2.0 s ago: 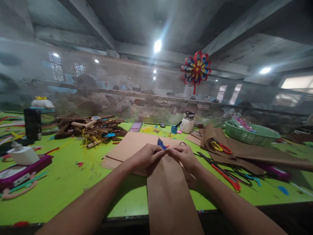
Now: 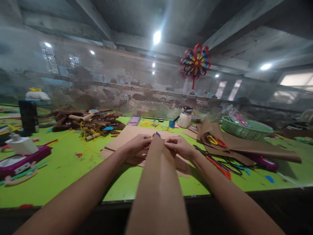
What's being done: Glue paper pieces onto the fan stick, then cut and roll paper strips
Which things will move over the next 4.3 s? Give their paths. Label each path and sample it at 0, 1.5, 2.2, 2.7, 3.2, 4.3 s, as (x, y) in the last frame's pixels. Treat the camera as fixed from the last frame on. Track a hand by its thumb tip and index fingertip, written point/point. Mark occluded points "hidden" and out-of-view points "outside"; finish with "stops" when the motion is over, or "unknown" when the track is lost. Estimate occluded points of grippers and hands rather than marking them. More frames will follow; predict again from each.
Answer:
long brown paper strip with pleated end: (159, 180) (158, 200) (156, 202) (157, 203) (162, 196) (166, 195)
right hand: (166, 145)/(164, 147) (162, 152)/(162, 156) (166, 158)/(165, 156) (168, 163)/(165, 159) (167, 159)/(163, 156) (159, 153)/(164, 158)

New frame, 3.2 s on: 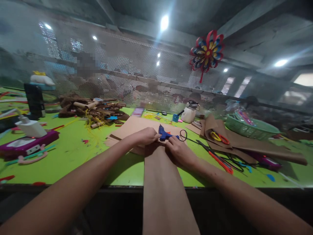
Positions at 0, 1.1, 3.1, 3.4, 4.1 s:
long brown paper strip with pleated end: (164, 184) (168, 184) hidden (170, 167) (168, 188)
left hand: (160, 137)/(154, 144) (164, 146)/(158, 149) (161, 137)/(161, 138) (161, 136)/(158, 140) (160, 149)/(160, 146)
right hand: (170, 151)/(166, 148) (163, 145)/(167, 150) unknown

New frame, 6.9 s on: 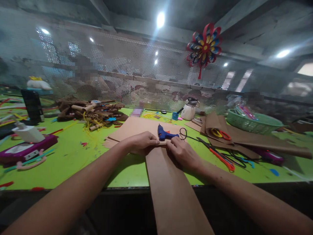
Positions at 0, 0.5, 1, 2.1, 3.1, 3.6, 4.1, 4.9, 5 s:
long brown paper strip with pleated end: (170, 186) (164, 184) (173, 187) (180, 186) (174, 174) (163, 184) (155, 190) (159, 191) (160, 189)
left hand: (162, 143)/(154, 149) (162, 143)/(159, 147) (162, 147)/(162, 150) (160, 147)/(155, 151) (165, 147)/(167, 150) (160, 137)/(158, 141) (157, 146)/(156, 147) (153, 144)/(151, 148) (153, 145)/(151, 148)
right hand: (170, 148)/(168, 147) (162, 143)/(168, 149) (164, 146)/(168, 148) (171, 141)/(174, 144) (170, 143)/(167, 141) (160, 144)/(163, 146) (160, 147)/(162, 148) (164, 148)/(165, 151) (166, 148)/(167, 151)

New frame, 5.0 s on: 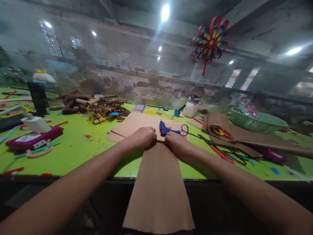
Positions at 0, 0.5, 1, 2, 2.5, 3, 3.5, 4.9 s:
long brown paper strip with pleated end: (159, 181) (159, 179) (158, 184) (160, 180) (166, 165) (171, 152) (168, 172) (166, 160)
left hand: (154, 140)/(152, 143) (151, 139)/(150, 141) (149, 141)/(148, 142) (160, 136)/(150, 142) unknown
right hand: (167, 143)/(167, 145) (171, 144)/(171, 146) (171, 150)/(171, 147) (169, 143)/(168, 143) unknown

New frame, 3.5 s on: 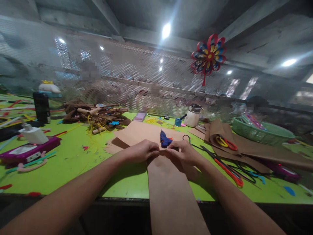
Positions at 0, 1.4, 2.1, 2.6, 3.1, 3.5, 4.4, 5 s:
long brown paper strip with pleated end: (170, 191) (168, 177) (186, 177) (173, 176) (162, 187) (160, 186) (163, 197) (162, 197)
left hand: (160, 153)/(157, 158) (157, 149)/(152, 155) (162, 145)/(155, 154) (166, 156)/(167, 159) (162, 149)/(160, 151) (162, 152)/(160, 152) stops
right hand: (168, 151)/(166, 153) (175, 148)/(175, 152) unknown

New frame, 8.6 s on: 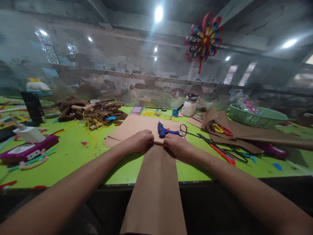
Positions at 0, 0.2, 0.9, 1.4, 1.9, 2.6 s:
left hand: (152, 143)/(152, 144) (157, 143)/(156, 145) (156, 142)/(154, 147) (154, 146)/(156, 148) (152, 145)/(154, 149) (161, 141)/(158, 145)
right hand: (164, 145)/(166, 147) (164, 144)/(165, 146) (168, 146)/(169, 148) (171, 150)/(168, 148) (170, 149)/(168, 148) (168, 146)/(162, 142)

